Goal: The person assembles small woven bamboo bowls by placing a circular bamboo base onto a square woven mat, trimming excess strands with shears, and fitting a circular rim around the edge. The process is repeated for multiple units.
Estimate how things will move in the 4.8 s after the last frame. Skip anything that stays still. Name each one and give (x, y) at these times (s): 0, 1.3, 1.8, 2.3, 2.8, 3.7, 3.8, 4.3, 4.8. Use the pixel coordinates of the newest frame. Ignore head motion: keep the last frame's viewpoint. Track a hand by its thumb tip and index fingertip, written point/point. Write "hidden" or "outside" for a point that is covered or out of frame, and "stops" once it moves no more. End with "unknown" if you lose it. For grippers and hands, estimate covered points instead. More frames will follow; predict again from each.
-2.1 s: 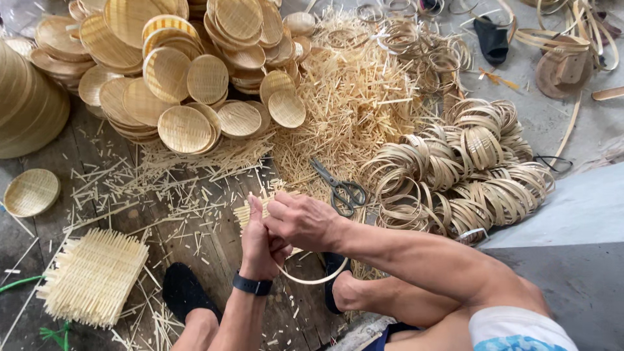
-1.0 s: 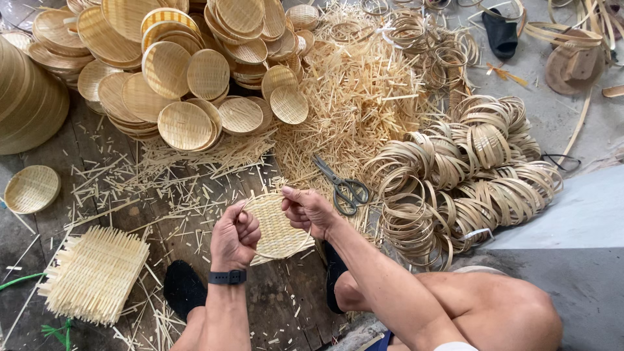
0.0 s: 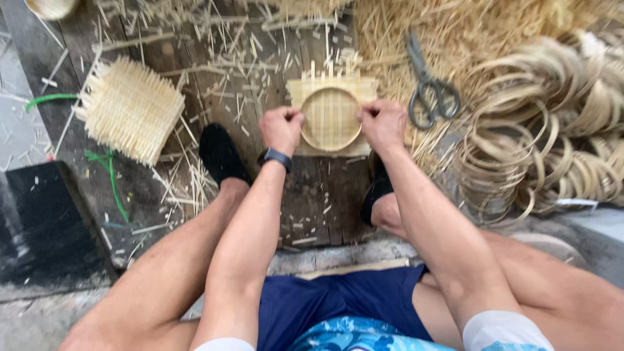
large metal shears: (427, 86) (427, 86) (427, 86) (427, 86) (427, 86) (427, 99) (424, 93) (399, 121) (388, 123)
round wooden mold with block handle: hidden hidden hidden hidden (350, 95) (341, 105) (339, 102) stops
square woven bamboo mat: (331, 117) (343, 109) (349, 109) (357, 106) (380, 106) (367, 86) (369, 83) (351, 86) (354, 89)
bamboo rim hoop: (331, 119) (341, 120) (342, 118) (346, 118) (353, 101) hidden hidden hidden hidden
left hand: (301, 117)/(299, 111) (342, 86)/(343, 83) (344, 83)/(341, 84) (349, 85)/(340, 94) (339, 126)/(343, 126) (337, 132)/(357, 100) (336, 126)/(343, 87) (339, 118)/(324, 87) (346, 115)/(315, 89)
right hand: (361, 112)/(365, 108) (359, 109)/(370, 101) (334, 147)/(331, 161) (365, 105)/(365, 111) (479, 95)/(487, 91) (407, 125)/(416, 126) (401, 122)/(407, 128) (386, 140)/(402, 138) (396, 138)/(409, 132)

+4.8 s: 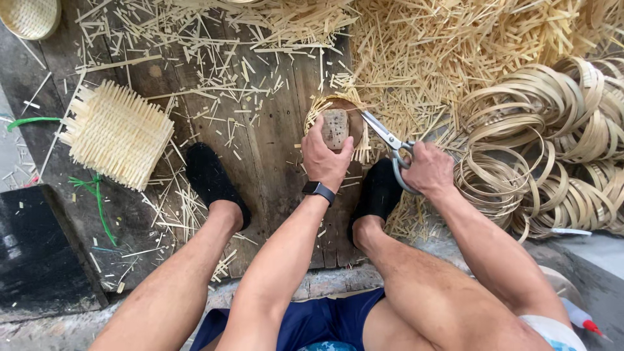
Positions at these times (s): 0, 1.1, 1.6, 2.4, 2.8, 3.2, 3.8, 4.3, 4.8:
large metal shears: (393, 144) (396, 130) (399, 127) (385, 130) (386, 127) (387, 127) (394, 130) (412, 117) (457, 112)
round wooden mold with block handle: (337, 127) (344, 135) (341, 132) (342, 139) (342, 138) (345, 143) (339, 141) (340, 138) (352, 157)
square woven bamboo mat: (353, 132) (332, 118) (332, 108) (327, 115) (334, 108) (356, 112) hidden hidden hidden
bamboo rim hoop: hidden hidden hidden hidden hidden hidden (339, 138) (342, 135) (352, 156)
left hand: (349, 139)/(317, 115) (342, 148)/(342, 114) (359, 150)/(336, 114) (356, 155)/(343, 119) (348, 150)/(339, 120) (339, 160)/(353, 129) (345, 164)/(354, 147) (341, 157)/(340, 137) (351, 125)/(348, 123)
right hand: (402, 159)/(416, 152) (415, 135)/(424, 131) (408, 135)/(422, 132) (400, 145)/(418, 132) (401, 145)/(417, 131) (404, 143)/(419, 130) (405, 139)/(416, 132) (416, 133)/(430, 127) (373, 147)/(373, 146)

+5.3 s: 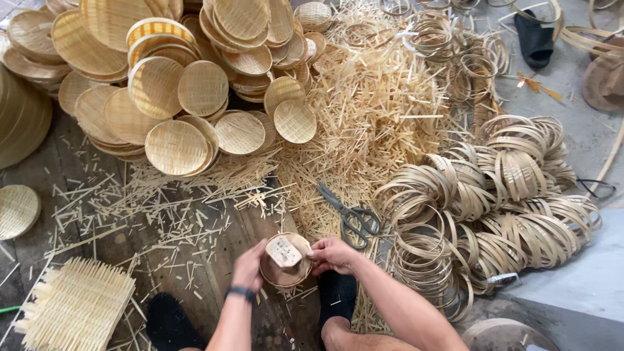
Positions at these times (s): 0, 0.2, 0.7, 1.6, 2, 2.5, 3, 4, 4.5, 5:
round wooden mold with block handle: (286, 257) (283, 254) (279, 250) (297, 265) (297, 263) (296, 262) (267, 250) (267, 237) hidden hidden
square woven bamboo mat: hidden hidden hidden (291, 242) (273, 248) hidden hidden hidden hidden hidden
bamboo rim hoop: (287, 260) (283, 256) (279, 251) (292, 245) (274, 248) hidden hidden hidden hidden hidden
square woven bamboo mat: hidden hidden hidden hidden hidden hidden (57, 310) (135, 225) (253, 252) (264, 239)
left hand: (262, 242)/(270, 240) (266, 265)/(274, 263) (271, 269)/(272, 264) (289, 239)/(292, 236) (263, 221)/(272, 223) (252, 200)/(256, 214) (193, 255)/(180, 244) (158, 254)/(158, 249) (238, 259)/(227, 252) (221, 251)/(215, 243)
right hand: (306, 253)/(306, 255) (305, 247)/(306, 248) (300, 251)/(304, 255) (296, 258)/(304, 256) (306, 254)/(302, 259) (309, 258)/(295, 247) (286, 249)/(282, 242) (302, 217)/(294, 219) (281, 252)/(282, 242) (362, 207)/(366, 205)

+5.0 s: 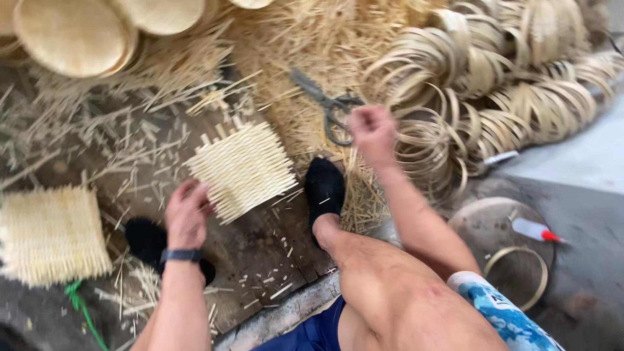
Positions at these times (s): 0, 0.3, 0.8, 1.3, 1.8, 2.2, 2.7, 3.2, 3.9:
bamboo rim hoop: hidden (460, 98) (505, 109) (348, 201) (302, 233) (250, 188) (255, 195) (238, 181) (244, 183)
left hand: (201, 188)/(194, 180) (173, 187)/(167, 182) (351, 190)/(352, 176) (303, 168)/(311, 159) (212, 153)/(243, 202) (189, 167)/(223, 175) (199, 162)/(207, 189) (186, 185)/(178, 177) (215, 195)/(209, 193)
right hand: (352, 117)/(355, 113) (444, 112)/(458, 113) (478, 110)/(478, 115) (349, 186)/(348, 158) (252, 199)/(261, 195) (244, 164)/(246, 158) (267, 137)/(281, 163) (262, 154)/(263, 149) (270, 171)/(271, 165)

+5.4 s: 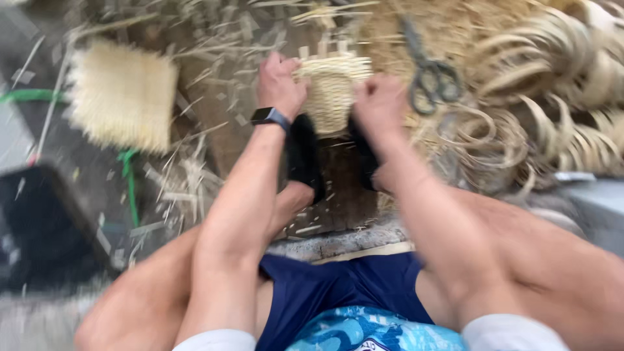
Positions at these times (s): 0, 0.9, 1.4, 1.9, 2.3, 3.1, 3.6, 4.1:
large metal shears: (426, 70) (426, 70) (426, 70) (426, 70) (426, 70) (422, 56) (403, 81) (401, 68)
round wooden mold with block handle: hidden hidden hidden hidden hidden (336, 72) (328, 71) (355, 67)
square woven bamboo mat: (330, 93) (389, 60) (363, 74) (364, 76) (381, 65) (457, 33) (392, 11) (485, 9)
bamboo rim hoop: (330, 99) (340, 82) (335, 97) (326, 99) (325, 79) hidden hidden hidden
left hand: (300, 82)/(295, 69) (336, 39)/(335, 38) (332, 53)/(326, 59) (317, 53)/(314, 59) (322, 41)/(316, 41) (355, 84)/(322, 35) (332, 100)/(338, 55) (365, 83)/(346, 46)
right hand: (343, 102)/(354, 100) (346, 107)/(343, 110) (351, 66)/(359, 77) (331, 58)/(335, 61) outside (421, 88)/(439, 69) (399, 106)/(412, 90) (414, 94)/(430, 72)

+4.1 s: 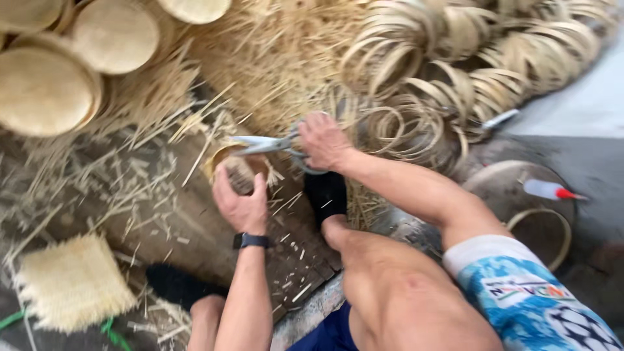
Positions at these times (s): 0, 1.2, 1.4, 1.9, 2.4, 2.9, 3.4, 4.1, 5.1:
large metal shears: (281, 145) (284, 145) (276, 147) (282, 143) (284, 145) (280, 147) (276, 145) (289, 125) (292, 102)
round wooden mold with block handle: (242, 173) (237, 187) (240, 185) (236, 186) (240, 190) (247, 185) (238, 182) (244, 186) (252, 183)
square woven bamboo mat: (234, 164) (215, 181) (214, 183) (208, 180) (218, 178) (230, 164) hidden hidden hidden
left hand: (259, 177)/(223, 166) (261, 190)/(227, 176) (261, 189)/(240, 172) (252, 207)/(243, 181) (255, 199)/(212, 182) (249, 202)/(243, 169) (260, 186)/(224, 167) (250, 193)/(218, 168) (239, 204)/(246, 197)
right hand: (308, 153)/(306, 132) (300, 144)/(304, 129) (301, 148)/(305, 129) (303, 137)/(309, 130) (302, 146)/(306, 127) (302, 144)/(309, 128) (298, 146)/(304, 124) (311, 132)/(322, 120) (274, 173)/(275, 174)

